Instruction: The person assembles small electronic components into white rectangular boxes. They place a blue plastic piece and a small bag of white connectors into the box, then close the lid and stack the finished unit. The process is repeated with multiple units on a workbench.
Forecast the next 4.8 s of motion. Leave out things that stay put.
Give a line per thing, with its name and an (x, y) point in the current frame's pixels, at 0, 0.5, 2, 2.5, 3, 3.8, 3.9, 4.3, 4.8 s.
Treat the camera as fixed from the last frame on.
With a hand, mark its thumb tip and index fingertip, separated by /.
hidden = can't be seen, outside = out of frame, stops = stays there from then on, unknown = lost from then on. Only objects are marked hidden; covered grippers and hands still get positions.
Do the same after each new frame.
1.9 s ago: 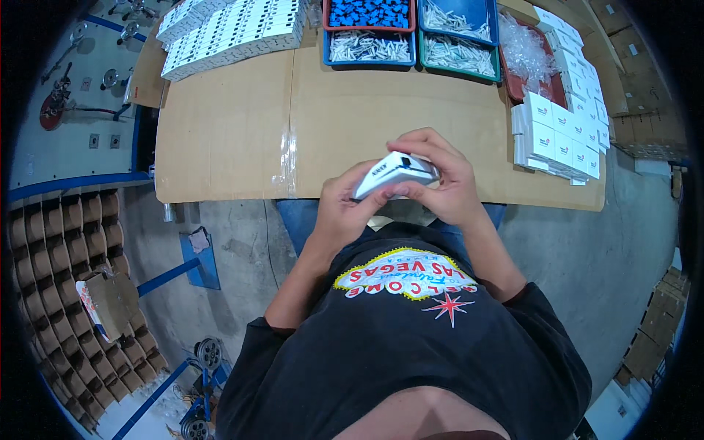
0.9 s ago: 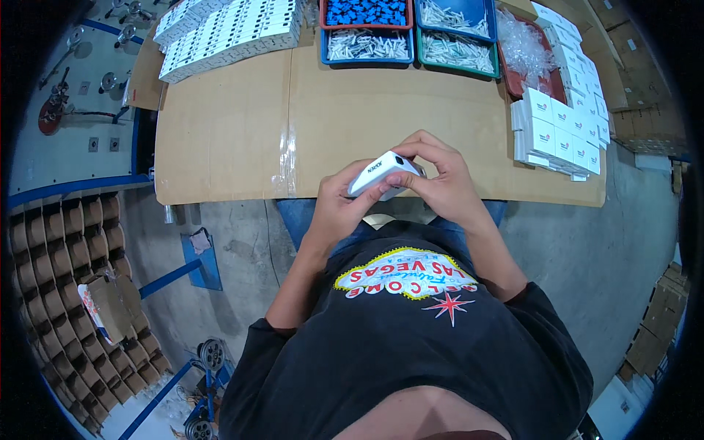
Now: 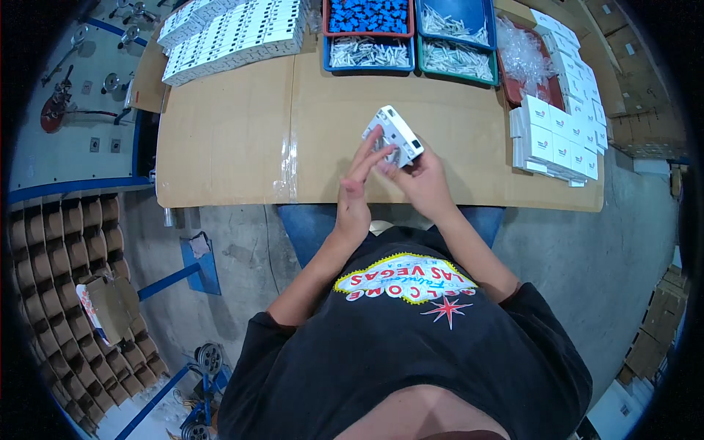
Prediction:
small white printed box: (393, 136) (396, 144) outside outside hidden hidden hidden hidden hidden
left hand: (354, 171)/(377, 141) (310, 146)/(309, 138) (294, 142)/(282, 133) (294, 142)/(282, 133) (297, 140)/(282, 132) (290, 137)/(278, 129) (290, 136)/(279, 128) (336, 148)/(323, 137) (351, 166)/(340, 153)
right hand: (384, 163)/(391, 139) (405, 137)/(400, 136) outside (242, 1)/outside (248, 7)/outside (386, 174)/(379, 162) (385, 170)/(378, 158) (382, 165)/(377, 161) (377, 165)/(374, 161)

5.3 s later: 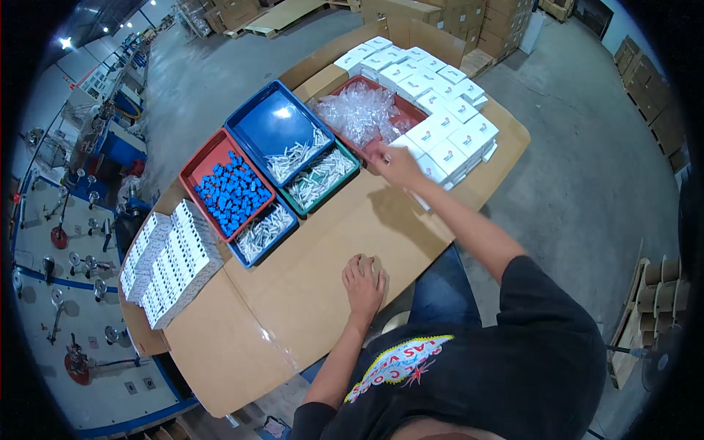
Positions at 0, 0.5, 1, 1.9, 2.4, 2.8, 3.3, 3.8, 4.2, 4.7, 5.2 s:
small white box with logo: hidden (380, 62) (377, 50) (354, 280) (332, 292) (332, 299) (324, 312) (319, 318) (316, 311) stops
left hand: (381, 275)/(370, 261) (389, 278)/(377, 265) (390, 275)/(378, 262) (352, 279)/(329, 261) (323, 294)/(329, 268) (339, 298)/(309, 272) (301, 314)/(299, 276) (293, 317)/(300, 279) (291, 310)/(308, 276) (298, 304)/(318, 288) (299, 306)/(320, 290)
right hand: (374, 158)/(371, 155) (371, 68)/(384, 54) (376, 63)/(382, 46) (381, 291)/(356, 263) (349, 315)/(317, 284) (354, 317)/(322, 287) (345, 332)/(306, 300) (340, 346)/(303, 305) (332, 332)/(298, 299) (333, 317)/(307, 298) (331, 315)/(309, 299)

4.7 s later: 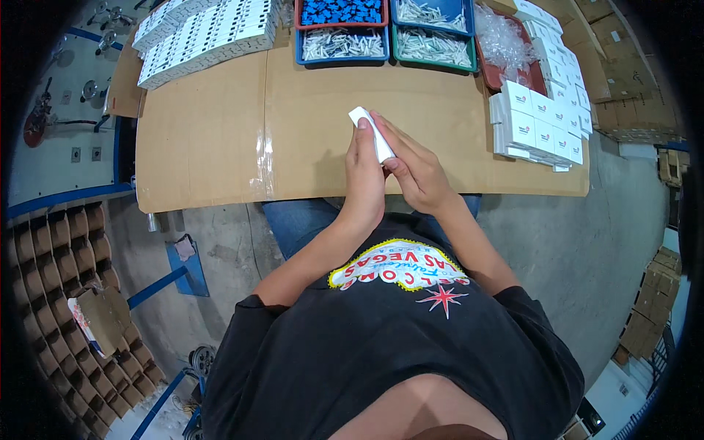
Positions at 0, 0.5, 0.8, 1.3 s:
right hand: (386, 161)/(379, 120) (387, 157)/(377, 124) (390, 156)/(380, 123) (402, 122)/(385, 106)

